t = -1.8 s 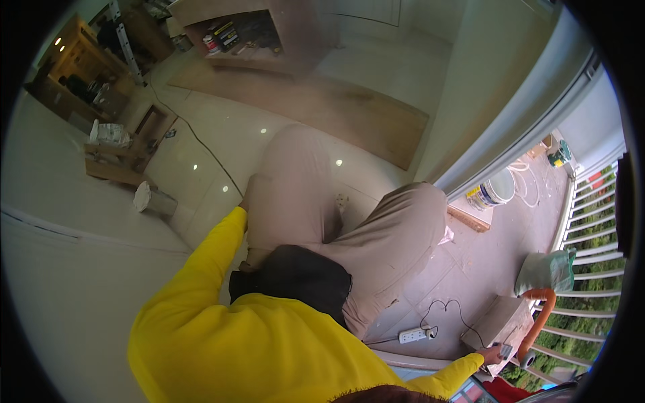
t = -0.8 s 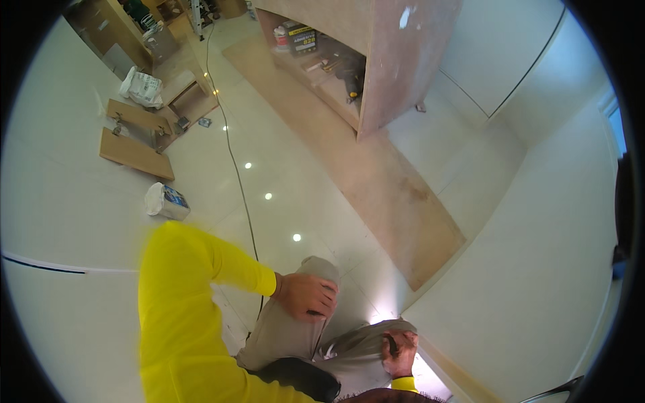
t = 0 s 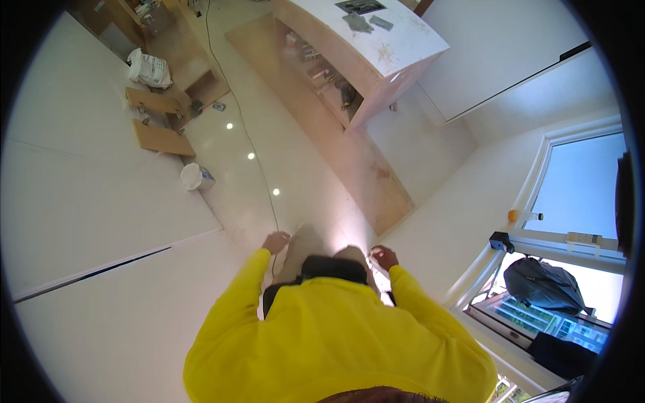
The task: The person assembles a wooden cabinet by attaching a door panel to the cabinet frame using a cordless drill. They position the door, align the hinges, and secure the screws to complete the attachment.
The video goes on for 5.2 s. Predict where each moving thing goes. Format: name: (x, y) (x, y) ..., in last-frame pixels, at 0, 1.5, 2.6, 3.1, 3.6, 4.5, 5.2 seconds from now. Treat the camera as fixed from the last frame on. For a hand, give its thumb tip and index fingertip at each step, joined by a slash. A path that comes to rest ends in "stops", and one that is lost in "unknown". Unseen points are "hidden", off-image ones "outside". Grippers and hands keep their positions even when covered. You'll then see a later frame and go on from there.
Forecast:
left hand: (290, 240)/(288, 236) (226, 97)/(231, 96) unknown
right hand: (372, 255)/(371, 250) (289, 115)/(291, 119) (320, 82)/(322, 79) (330, 77)/(332, 76) (329, 77)/(331, 77) (331, 72)/(334, 66) (331, 73)/(335, 73)

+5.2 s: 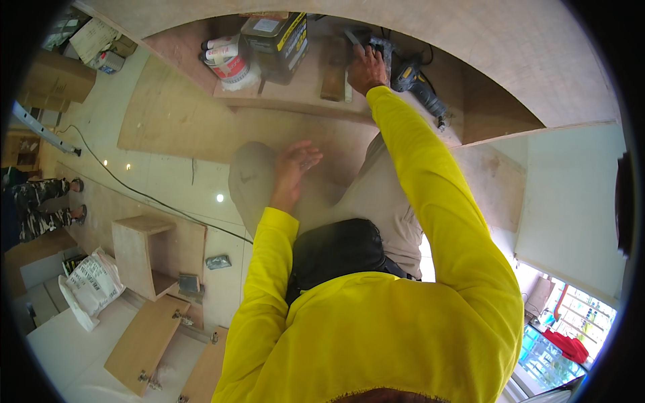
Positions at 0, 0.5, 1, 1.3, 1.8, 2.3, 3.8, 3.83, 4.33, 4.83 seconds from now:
grey and yellow cordless drill: (416, 86) (416, 86) (416, 86) (416, 86) (416, 86) (416, 86) (426, 96) (422, 94) (413, 86) (413, 86)
small yellow pencil-like stick: hidden hidden (314, 128) (308, 138) (299, 153) (302, 157) (305, 156) (305, 155) (311, 151) (309, 156)
left hand: (303, 152)/(310, 143) (305, 152)/(309, 143) (300, 141)/(305, 134) (294, 140)/(300, 135) (292, 144)/(298, 138) (296, 145)/(301, 139) (301, 147)/(305, 136) stops
right hand: (353, 70)/(355, 66) (340, 68)/(345, 66) (323, 135)/(321, 128) (309, 151)/(311, 145) (309, 151)/(310, 149) (316, 146)/(317, 143) (395, 88)/(413, 69) (400, 85)/(417, 67) (376, 69)/(377, 55) (338, 60)/(340, 51)

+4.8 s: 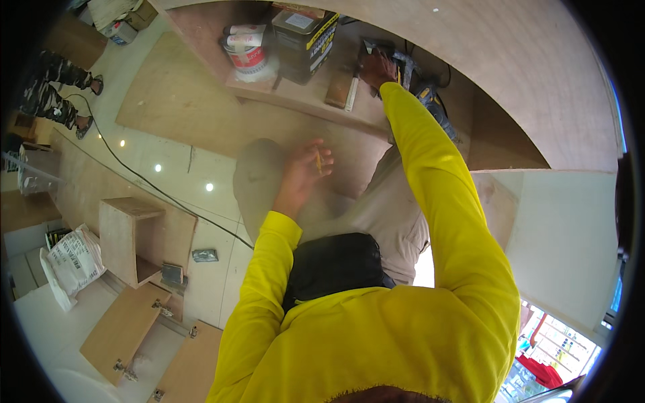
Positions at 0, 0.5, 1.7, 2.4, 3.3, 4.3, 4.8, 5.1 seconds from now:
grey and yellow cordless drill: (432, 106) (432, 106) (429, 100) (424, 119) (340, 163) (334, 179) (325, 180) (322, 185)
left hand: (315, 150)/(320, 142) (320, 144)/(325, 137) (315, 138)/(324, 140) (307, 135)/(314, 144) (287, 134)/(310, 141) (308, 157)/(312, 155) (307, 158)/(311, 157) (316, 158)/(320, 158)
right hand: (360, 69)/(363, 60) (376, 67)/(376, 63) (424, 115)/(438, 98) (423, 134)/(433, 113) (343, 170)/(348, 149) (342, 175)/(335, 149) (340, 178)/(335, 149) (346, 183)/(335, 151)

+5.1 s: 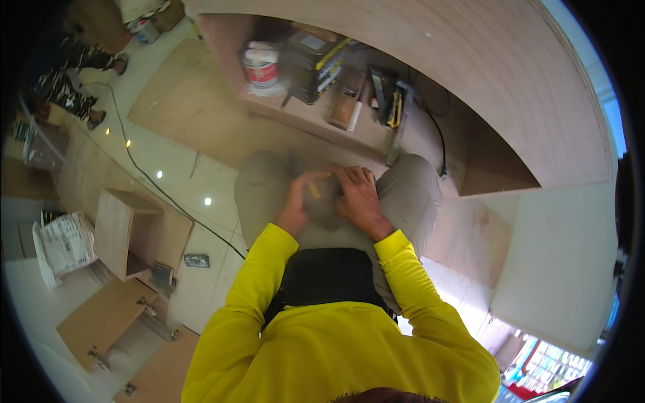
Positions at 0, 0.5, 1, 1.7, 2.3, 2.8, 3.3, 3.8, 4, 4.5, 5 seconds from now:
grey and yellow cordless drill: (317, 193) (324, 188) (329, 190) (315, 188) (325, 181) (324, 182) (337, 180) (324, 201) (313, 230) (309, 364) outside
left hand: (314, 173)/(318, 174) (317, 172)/(323, 172) (326, 172)/(334, 174) (307, 170)/(315, 167) (329, 190)/(327, 161) (327, 170)/(330, 170) (338, 166)/(339, 168) (336, 207)/(333, 210) (329, 240)/(329, 244) (313, 400)/(340, 367) outside
right hand: (340, 199)/(332, 167) (336, 149)/(321, 124) (314, 77)/(298, 70) (302, 100)/(295, 90) (350, 174)/(346, 151) (347, 198)/(332, 163) (354, 187)/(343, 161) (345, 206)/(328, 181) (345, 232)/(322, 210) (369, 327)/(306, 317) outside

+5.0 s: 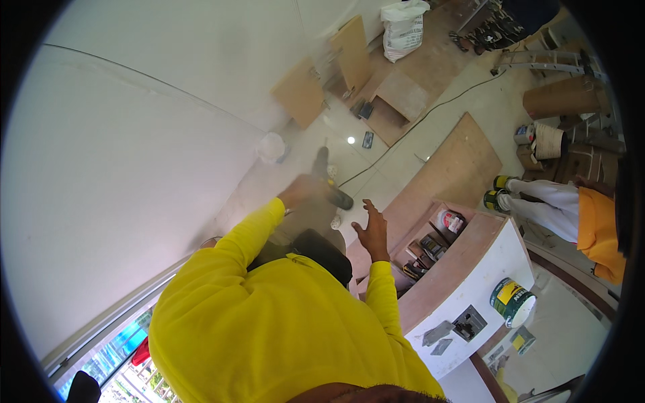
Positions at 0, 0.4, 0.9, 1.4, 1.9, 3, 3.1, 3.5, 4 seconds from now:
grey and yellow cordless drill: (326, 183) (269, 160) (252, 219) (279, 247) (294, 259) (296, 234) (295, 234) (287, 238) (280, 236)
wooden door panel with hinges: (300, 93) (300, 93) (300, 93) (293, 96) (296, 101) (369, 68) (369, 69) (368, 70) (355, 61)
left hand: (327, 192)/(322, 188) (276, 173)/(265, 173) (262, 220)/(251, 232) (294, 253)/(288, 263) (308, 259)/(306, 270) (312, 243)/(309, 244) (311, 243)/(308, 245) (305, 245)/(301, 248) (300, 246)/(296, 248)
right hand: (354, 225)/(366, 201) (368, 207)/(368, 192) (351, 84)/(346, 75) (307, 74)/(294, 67) (297, 84)/(290, 76) (376, 38)/(366, 37) (375, 39)/(366, 38) (370, 45)/(363, 45) (356, 32)/(346, 26)

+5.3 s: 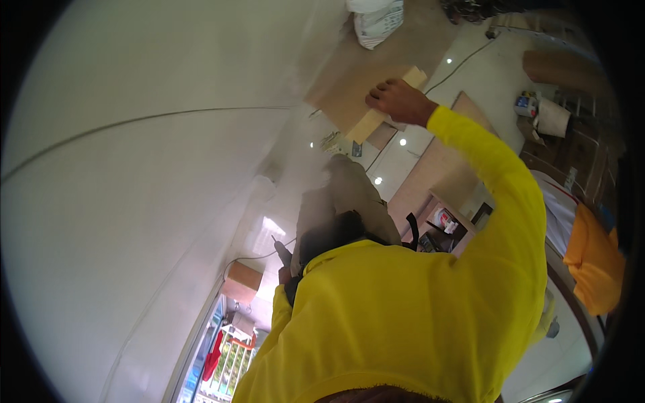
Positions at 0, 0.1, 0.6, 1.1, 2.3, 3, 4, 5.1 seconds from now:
grey and yellow cordless drill: (285, 257) (284, 249) (273, 221) (288, 189) (433, 51) (459, 43) outside hidden
wooden door panel with hinges: (383, 113) (390, 132) (424, 215) (442, 240) (534, 156) (557, 90) hidden hidden
wooden door panel with hinges: (359, 102) (367, 115) (416, 210) (433, 235) (526, 154) (549, 89) hidden hidden
left hand: (299, 269)/(294, 268) (296, 259)/(292, 260) (285, 226)/(269, 229) (287, 201)/(278, 198) (439, 65)/(418, 56) (467, 52)/(449, 47) (445, 4)/(427, 3) outside
right hand: (385, 107)/(373, 101) (405, 130)/(394, 117) (436, 223)/(450, 218) (443, 249)/(454, 248) (538, 163)/(546, 167) (561, 98)/(563, 99) unknown

